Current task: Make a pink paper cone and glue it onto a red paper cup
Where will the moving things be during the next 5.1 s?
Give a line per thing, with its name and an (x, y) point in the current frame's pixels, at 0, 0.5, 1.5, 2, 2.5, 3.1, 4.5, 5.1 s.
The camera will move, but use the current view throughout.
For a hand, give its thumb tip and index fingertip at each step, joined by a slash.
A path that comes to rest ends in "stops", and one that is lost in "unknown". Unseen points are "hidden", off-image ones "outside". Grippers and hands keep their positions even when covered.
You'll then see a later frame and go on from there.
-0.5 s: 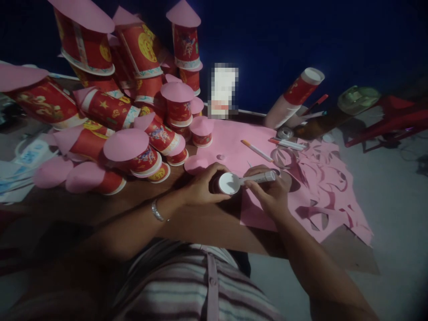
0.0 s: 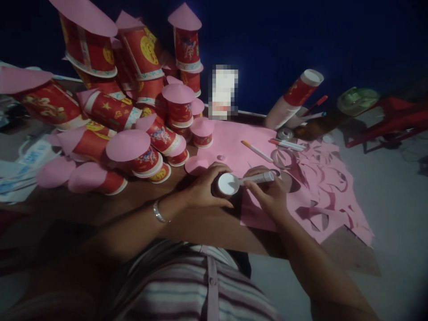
white glue tube: (259, 177) (259, 177) (259, 177) (259, 177) (257, 179) (263, 169) (257, 178) (260, 173)
left hand: (232, 207)/(231, 174) (230, 200)/(232, 177) (231, 202)/(233, 177) (226, 201)/(232, 171) (231, 202)/(229, 176) (226, 196)/(232, 172) (230, 200)/(231, 176) (225, 196)/(231, 173)
right hand: (245, 180)/(246, 180) (245, 179)/(246, 181) (245, 180)/(245, 181) (246, 178)/(247, 179) (244, 180)/(244, 182) (252, 172)/(254, 168) (243, 179)/(249, 178) (249, 174)/(252, 173)

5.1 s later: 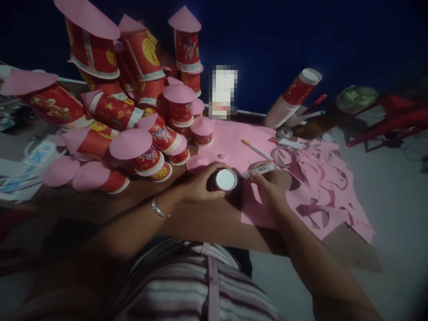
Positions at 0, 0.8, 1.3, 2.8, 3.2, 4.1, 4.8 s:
white glue tube: (260, 170) (258, 176) (257, 174) (256, 173) (260, 170) (254, 163) (250, 158)
left hand: (226, 194)/(231, 171) (228, 197)/(229, 174) (228, 196)/(231, 174) (229, 198)/(230, 175) (228, 197)/(230, 174) (225, 164)/(224, 152) (249, 162)/(249, 154)
right hand: (249, 172)/(252, 170) (245, 178)/(250, 175) (244, 177)/(249, 175) (243, 175)/(248, 174) (248, 171)/(252, 170) (259, 161)/(258, 161) (259, 161)/(252, 162)

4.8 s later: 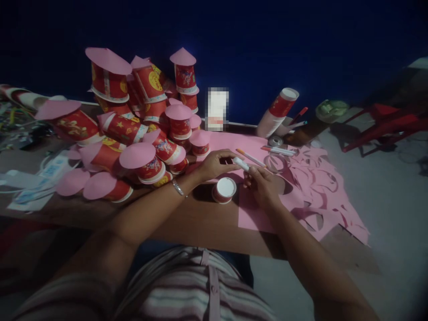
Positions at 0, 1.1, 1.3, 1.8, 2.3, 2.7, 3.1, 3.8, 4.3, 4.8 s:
pink paper cone: (197, 171) (197, 171) (197, 171) (197, 171) (197, 171) (197, 171) (197, 171) (197, 171) (194, 180) (193, 179)
left hand: (241, 168)/(241, 161) (240, 163)/(236, 161) (234, 165)/(233, 159) (221, 166)/(225, 163) (232, 161)/(231, 157) (232, 164)/(232, 160) (197, 186)/(205, 171) (197, 186)/(206, 172) (196, 188)/(199, 169) (196, 187)/(192, 167)
right hand: (250, 167)/(245, 168) (246, 171)/(247, 166) (252, 168)/(253, 164) (249, 167)/(249, 167) (247, 169)/(245, 167) (246, 170)/(244, 168) (252, 163)/(250, 162) (215, 169)/(212, 165) (207, 181)/(203, 169) (207, 181)/(205, 171)

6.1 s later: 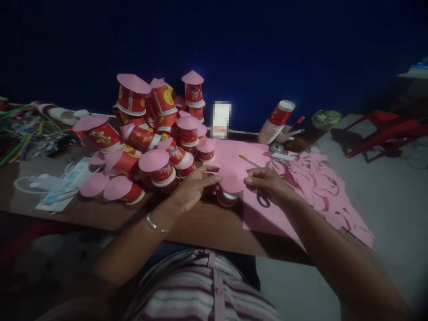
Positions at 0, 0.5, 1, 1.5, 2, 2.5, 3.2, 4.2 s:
pink paper cone: (232, 178) (232, 190) (231, 190) (232, 190) (232, 190) (231, 191) (229, 190) (228, 189)
left hand: (221, 177)/(218, 171) (226, 185)/(219, 190) (226, 184)/(218, 190) (227, 187)/(219, 190) (226, 187)/(219, 190) (224, 185)/(218, 190) (228, 197)/(231, 178) (228, 196)/(232, 177)
right hand: (243, 180)/(249, 186) (241, 193)/(249, 199) (240, 193)/(248, 198) (241, 193)/(247, 198) (241, 194)/(246, 199) (242, 192)/(247, 199) (237, 196)/(248, 172) (237, 195)/(243, 172)

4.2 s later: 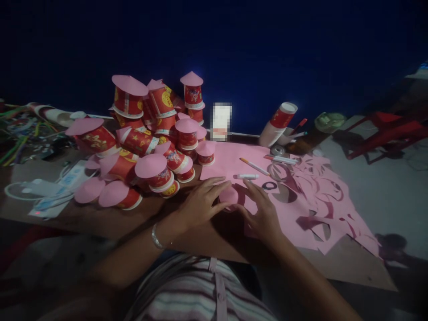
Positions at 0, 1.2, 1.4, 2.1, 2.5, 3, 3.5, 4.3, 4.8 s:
left hand: (229, 202)/(232, 183) (227, 202)/(231, 185) (224, 189)/(225, 176) (229, 183)/(229, 181) (234, 184)/(233, 180) (230, 183)/(231, 181) (229, 188)/(229, 184) (231, 201)/(231, 187) (230, 193)/(230, 186)
right hand: (237, 202)/(244, 178) (236, 202)/(240, 180) (236, 202)/(241, 179) (234, 202)/(238, 181) (233, 203)/(238, 181) (233, 203)/(241, 178) (230, 205)/(240, 178) (244, 197)/(247, 180) (247, 192)/(245, 181)

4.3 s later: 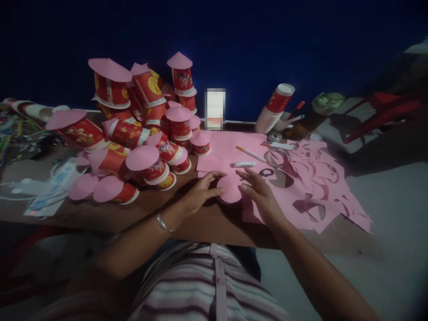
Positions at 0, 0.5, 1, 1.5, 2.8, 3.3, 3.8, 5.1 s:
left hand: (228, 190)/(227, 176) (226, 181)/(226, 175) (226, 179)/(226, 175) (225, 174)/(225, 172) (224, 183)/(234, 173) (219, 181)/(229, 170) (225, 211)/(221, 170) (214, 181)/(216, 167)
right hand: (241, 184)/(243, 167) (244, 179)/(242, 169) (240, 179)/(239, 169) (240, 176)/(243, 164) (234, 196)/(244, 173) (233, 196)/(247, 173) (228, 197)/(237, 163) (227, 200)/(236, 163)

